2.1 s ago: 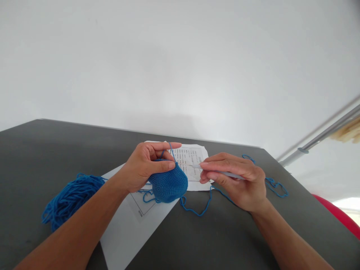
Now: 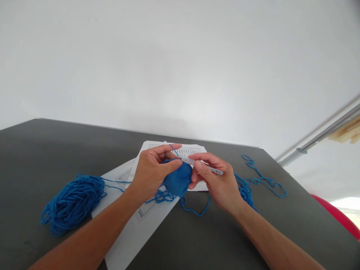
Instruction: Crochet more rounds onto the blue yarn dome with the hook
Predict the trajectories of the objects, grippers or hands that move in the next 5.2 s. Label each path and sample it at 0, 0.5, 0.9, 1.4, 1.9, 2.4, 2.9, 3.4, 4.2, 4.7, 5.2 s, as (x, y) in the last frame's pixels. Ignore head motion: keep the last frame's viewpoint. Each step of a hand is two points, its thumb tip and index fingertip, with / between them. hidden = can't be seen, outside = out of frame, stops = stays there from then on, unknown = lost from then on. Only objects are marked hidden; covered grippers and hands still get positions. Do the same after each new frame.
blue crocheted yarn dome: (178, 178) (180, 178) (180, 175) (178, 176) (176, 177) (177, 176) (177, 170) (176, 165) (178, 173) (175, 175) (173, 173)
gray-handled crochet hook: (200, 165) (203, 164) (204, 163) (207, 166) (206, 167) (207, 168) (210, 169) (207, 170) (198, 173) (188, 165) (188, 164)
left hand: (185, 161)/(182, 146) (183, 162)/(183, 149) (184, 162)/(183, 146) (182, 158)/(180, 141) (181, 158)/(179, 140) (181, 157)/(176, 139) (178, 157)/(174, 137) (177, 153)/(174, 136) (184, 154)/(175, 138) (182, 152)/(177, 135) (180, 151)/(173, 136)
right hand: (195, 162)/(189, 159) (198, 160)/(190, 162) (199, 159)/(193, 160) (197, 163)/(195, 156) (196, 167)/(195, 156) (201, 168)/(196, 163) (202, 168)/(196, 161) (199, 166)/(194, 163) (194, 171)/(187, 165) (191, 179)/(184, 167) (194, 177)/(186, 169)

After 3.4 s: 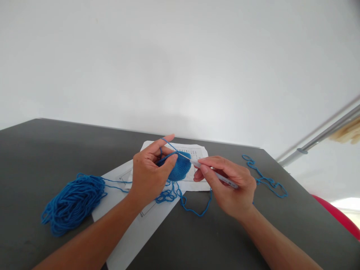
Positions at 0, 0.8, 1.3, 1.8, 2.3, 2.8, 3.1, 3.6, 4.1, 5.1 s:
blue crocheted yarn dome: (177, 166) (180, 173) (177, 176) (175, 173) (173, 173) (171, 178) (174, 179) (171, 174) (170, 179) (178, 172)
gray-handled crochet hook: (209, 170) (200, 174) (190, 166) (190, 165) (187, 165) (188, 167) (191, 166) (191, 168) (213, 173) (201, 176)
left hand: (178, 154)/(175, 136) (185, 154)/(176, 138) (185, 153)/(179, 135) (182, 152)/(174, 136) (182, 150)/(174, 134) (179, 152)/(176, 134) (180, 153)/(176, 135) (178, 156)/(174, 134) (178, 161)/(179, 139) (183, 155)/(179, 135)
right hand: (201, 167)/(196, 164) (196, 171)/(189, 166) (193, 179)/(186, 168) (196, 177)/(188, 169) (194, 183)/(183, 169) (196, 186)/(184, 174) (202, 183)/(189, 172) (206, 183)/(189, 174) (205, 176)/(198, 170) (194, 172)/(186, 159)

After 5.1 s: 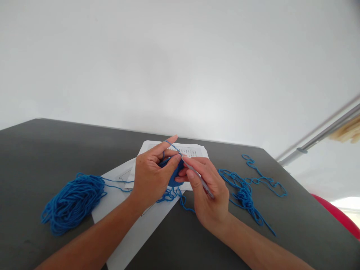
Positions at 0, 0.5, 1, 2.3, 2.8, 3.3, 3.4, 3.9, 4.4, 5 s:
blue crocheted yarn dome: (175, 172) (170, 177) (169, 181) (161, 190) (160, 192) (180, 180) (179, 180) (180, 179) (178, 181) (177, 179)
gray-handled crochet hook: (197, 175) (192, 178) (203, 171) (211, 176) (213, 172) (203, 162) (203, 162) (205, 165) (207, 167) (212, 168)
left hand: (180, 154)/(176, 135) (183, 158)/(185, 137) (176, 158)/(177, 139) (176, 170)/(182, 156) (176, 171)/(181, 162) (187, 163)/(186, 151) (187, 163)/(185, 152) (187, 163)/(185, 148) (186, 163)/(183, 143) (182, 161)/(178, 141)
right hand: (190, 171)/(182, 158) (189, 188)/(187, 171) (196, 176)/(190, 163) (204, 180)/(194, 172) (208, 175)/(201, 168) (201, 159)/(195, 156) (202, 159)/(197, 155) (203, 161)/(199, 156) (202, 166)/(199, 159) (205, 169)/(200, 162)

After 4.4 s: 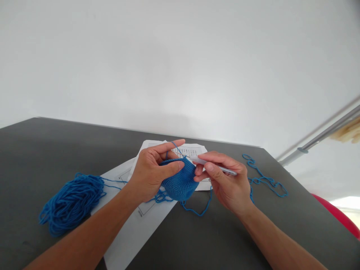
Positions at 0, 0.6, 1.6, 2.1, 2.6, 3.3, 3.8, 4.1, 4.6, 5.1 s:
blue crocheted yarn dome: (181, 181) (179, 179) (177, 170) (176, 173) (172, 176) (172, 173) (168, 177) (169, 176) (177, 174) (172, 179)
gray-handled crochet hook: (210, 166) (215, 167) (212, 169) (201, 171) (188, 165) (190, 166) (205, 176) (213, 167) (200, 167) (190, 165)
left hand: (188, 162)/(185, 142) (185, 160)/(179, 139) (180, 155)/(175, 136) (182, 154)/(178, 137) (181, 151)/(179, 137) (180, 153)/(176, 138) (175, 158)/(180, 149) (175, 157)/(180, 148) (181, 155)/(178, 138) (186, 153)/(182, 137)
right hand: (205, 165)/(202, 158) (208, 168)/(203, 162) (204, 168)/(198, 161) (195, 171)/(187, 163) (194, 183)/(185, 168) (201, 180)/(189, 171) (201, 178)/(192, 172) (206, 166)/(201, 160) (194, 163)/(190, 157) (191, 179)/(184, 165)

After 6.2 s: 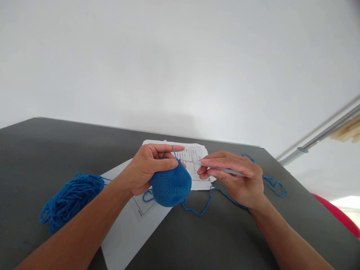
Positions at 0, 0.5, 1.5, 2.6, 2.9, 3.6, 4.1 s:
blue crocheted yarn dome: (171, 185) (165, 188) (172, 185) (180, 180) (179, 181) (178, 178) (178, 171)
gray-handled crochet hook: (215, 167) (217, 171) (209, 161) (209, 164) (213, 166) (215, 167) (212, 168)
left hand: (183, 162)/(185, 148) (181, 168)/(183, 159) (183, 165)/(181, 162) (190, 164)/(188, 147) (189, 165)/(187, 146) (185, 161)/(182, 144) (183, 158)/(180, 142)
right hand: (209, 172)/(202, 163) (209, 177)/(202, 168) (211, 156)/(204, 158) (204, 163)/(200, 157) (206, 167)/(202, 161) (207, 168)/(202, 162) (202, 167)/(198, 161)

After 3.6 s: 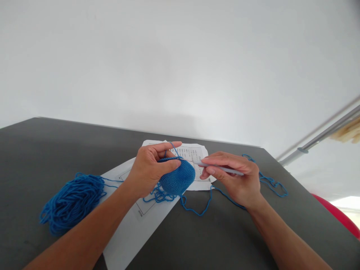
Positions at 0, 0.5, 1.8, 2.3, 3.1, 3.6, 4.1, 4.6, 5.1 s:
blue crocheted yarn dome: (178, 178) (178, 171) (176, 173) (170, 178) (169, 178) (170, 172) (167, 173) (175, 171) (177, 174)
gray-handled crochet hook: (215, 167) (212, 168) (203, 166) (188, 166) (187, 165) (191, 163) (199, 169) (209, 162) (208, 162)
left hand: (185, 161)/(182, 144) (183, 158)/(180, 142) (184, 152)/(179, 141) (180, 154)/(180, 138) (178, 152)/(177, 134) (179, 150)/(176, 135) (179, 154)/(178, 139) (183, 155)/(181, 139) (185, 156)/(181, 140)
right hand: (207, 169)/(202, 163) (202, 167)/(198, 161) (198, 162)/(193, 159) (191, 181)/(185, 168) (192, 182)/(185, 167) (200, 176)/(189, 165) (207, 179)/(193, 170) (208, 154)/(199, 156) (207, 156)/(199, 153)

